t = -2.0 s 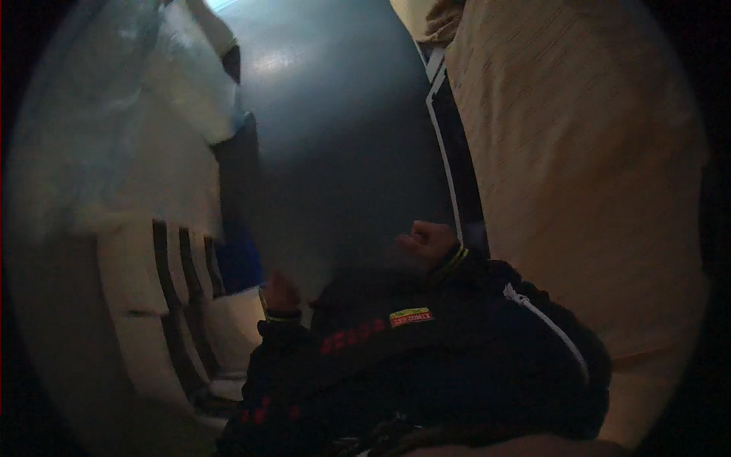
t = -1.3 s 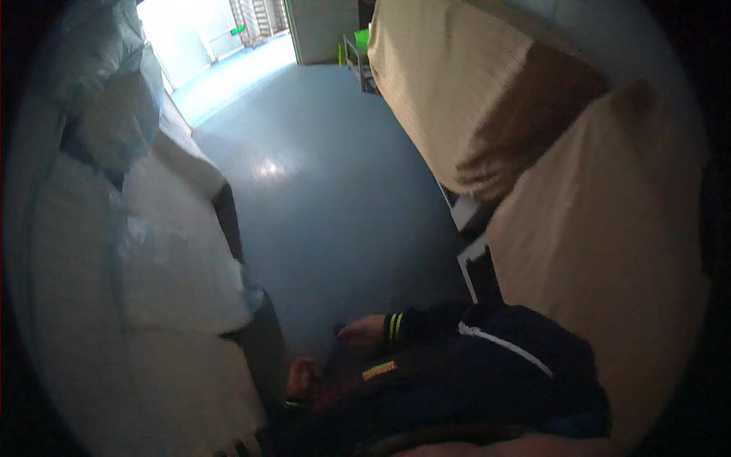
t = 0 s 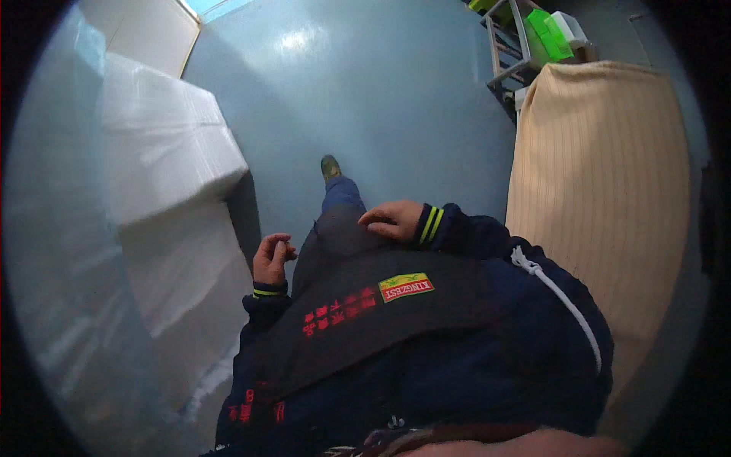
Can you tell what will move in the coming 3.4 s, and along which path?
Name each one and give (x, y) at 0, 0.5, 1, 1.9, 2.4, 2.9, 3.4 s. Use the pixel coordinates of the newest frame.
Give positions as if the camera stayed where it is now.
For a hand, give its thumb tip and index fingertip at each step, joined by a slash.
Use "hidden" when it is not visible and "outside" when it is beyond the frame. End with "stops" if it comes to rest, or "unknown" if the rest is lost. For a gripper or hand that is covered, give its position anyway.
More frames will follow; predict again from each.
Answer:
left hand: (278, 240)/(283, 235) (276, 21)/(283, 22) outside outside outside outside outside
right hand: (372, 227)/(362, 218) (372, 18)/(366, 25) outside outside outside outside unknown

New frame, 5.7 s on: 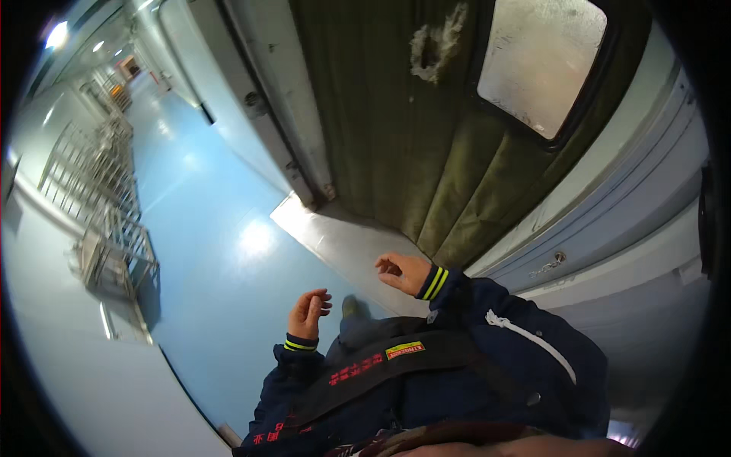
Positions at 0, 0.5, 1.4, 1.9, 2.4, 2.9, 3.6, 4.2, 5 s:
olive quilted door curtain with window: (491, 126) (491, 126) (541, 78) (529, 74) hidden hidden hidden hidden hidden
plain olive quilted door curtain: (354, 103) (354, 103) (312, 63) (376, 83) hidden hidden hidden hidden hidden
left hand: (316, 297)/(325, 291) (376, 108)/(381, 119) (323, 45)/(308, 41) (365, 42)/(359, 41) (428, 41)/(436, 55) (425, 30)/(428, 37) (428, 19)/(431, 24) (438, 12)/(441, 16) (457, 14)/(458, 18)
right hand: (384, 278)/(382, 267) (401, 123)/(400, 126) (517, 67)/(533, 62) (507, 63)/(520, 57) (432, 42)/(430, 40) (422, 32)/(421, 34) (440, 21)/(439, 25) (472, 8)/(480, 7) (485, 11)/(487, 11)

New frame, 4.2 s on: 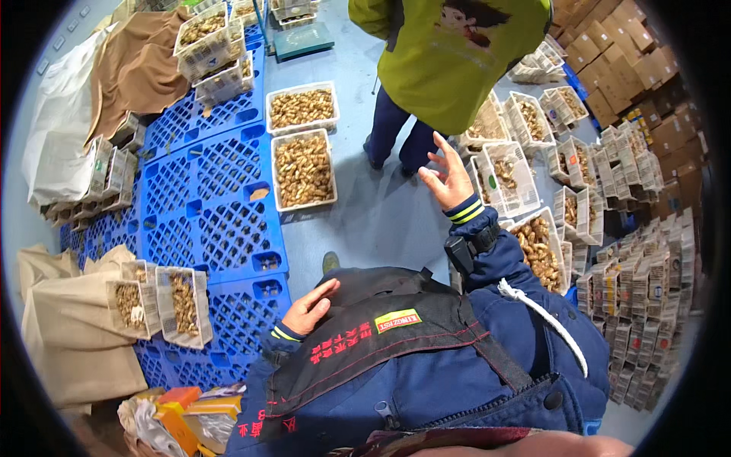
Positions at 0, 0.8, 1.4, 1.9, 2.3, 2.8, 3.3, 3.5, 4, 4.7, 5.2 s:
left hand: (328, 303)/(334, 283) (329, 174)/(332, 168) (316, 123)/(322, 122) (307, 113)/(313, 112) (304, 107)/(310, 106) (322, 81)/(328, 82) (374, 15)/(379, 20) outside/(380, 5) outside outside outside
right hand: (420, 174)/(436, 135) (391, 75)/(389, 62) (394, 75)/(395, 60) (403, 79)/(405, 69) (406, 70)/(406, 56) (359, 45)/(355, 40) (375, 12)/(366, 19) outside/(364, 8) outside outside outside

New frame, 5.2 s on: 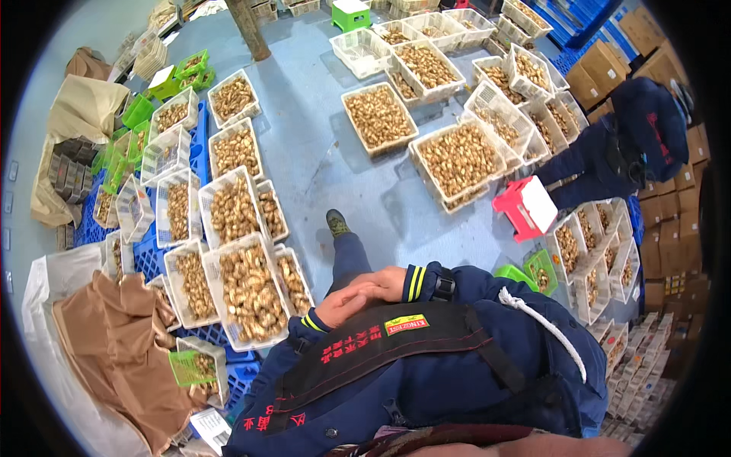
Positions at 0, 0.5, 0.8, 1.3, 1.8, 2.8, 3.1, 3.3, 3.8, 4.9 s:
left hand: (363, 298)/(376, 289) (291, 142)/(305, 136) (270, 119)/(280, 116) (264, 46)/(272, 49) (264, 13)/(272, 14) (272, 2)/(274, 6) (277, 14)/(279, 19) (281, 13)/(287, 16) (286, 13)/(289, 17) (312, 4)/(307, 11)
right hand: (361, 293)/(350, 287) (319, 139)/(313, 138) (303, 93)/(301, 100) (291, 32)/(288, 37) (293, 6)/(293, 9) outside outside/(330, 4) (327, 5)/(330, 12) outside outside

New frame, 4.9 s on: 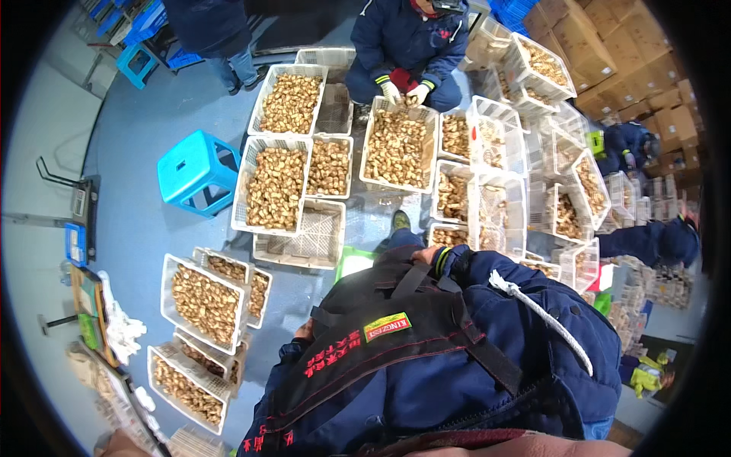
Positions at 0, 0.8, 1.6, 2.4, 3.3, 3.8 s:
left hand: (313, 316)/(313, 321) (348, 276)/(340, 269) (345, 265)/(345, 268) (353, 255)/(350, 259) (365, 188)/(362, 191) (340, 182)/(341, 180)
right hand: (413, 262)/(408, 260) (440, 217)/(434, 226) (432, 251)/(430, 255) (434, 266)/(430, 267) (418, 213)/(418, 210) (436, 294)/(442, 292)

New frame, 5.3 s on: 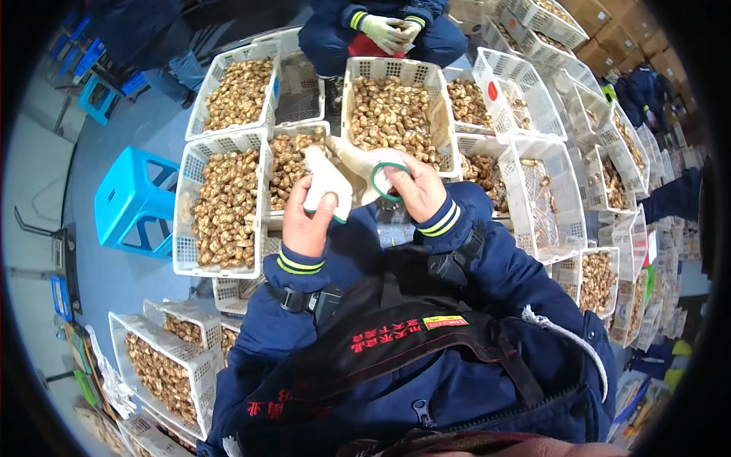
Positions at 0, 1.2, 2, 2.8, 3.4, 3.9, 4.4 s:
white work glove with green cuff: (327, 185) (311, 182) hidden hidden hidden hidden hidden
white work glove with green cuff: (372, 166) (416, 163) (415, 190) (409, 198) (409, 199) (404, 199) (421, 191)
left hand: (334, 195)/(326, 178) (296, 179)/(296, 173) (404, 201)/(397, 200) (408, 206)/(401, 202) (403, 209)/(398, 204) (392, 208)/(391, 204) (426, 231)/(424, 229)
right hand: (389, 172)/(375, 159) (429, 164)/(419, 158) (428, 192)/(426, 185) (414, 204)/(411, 198) (418, 204)/(418, 186) (407, 219)/(407, 209) (424, 202)/(413, 191)

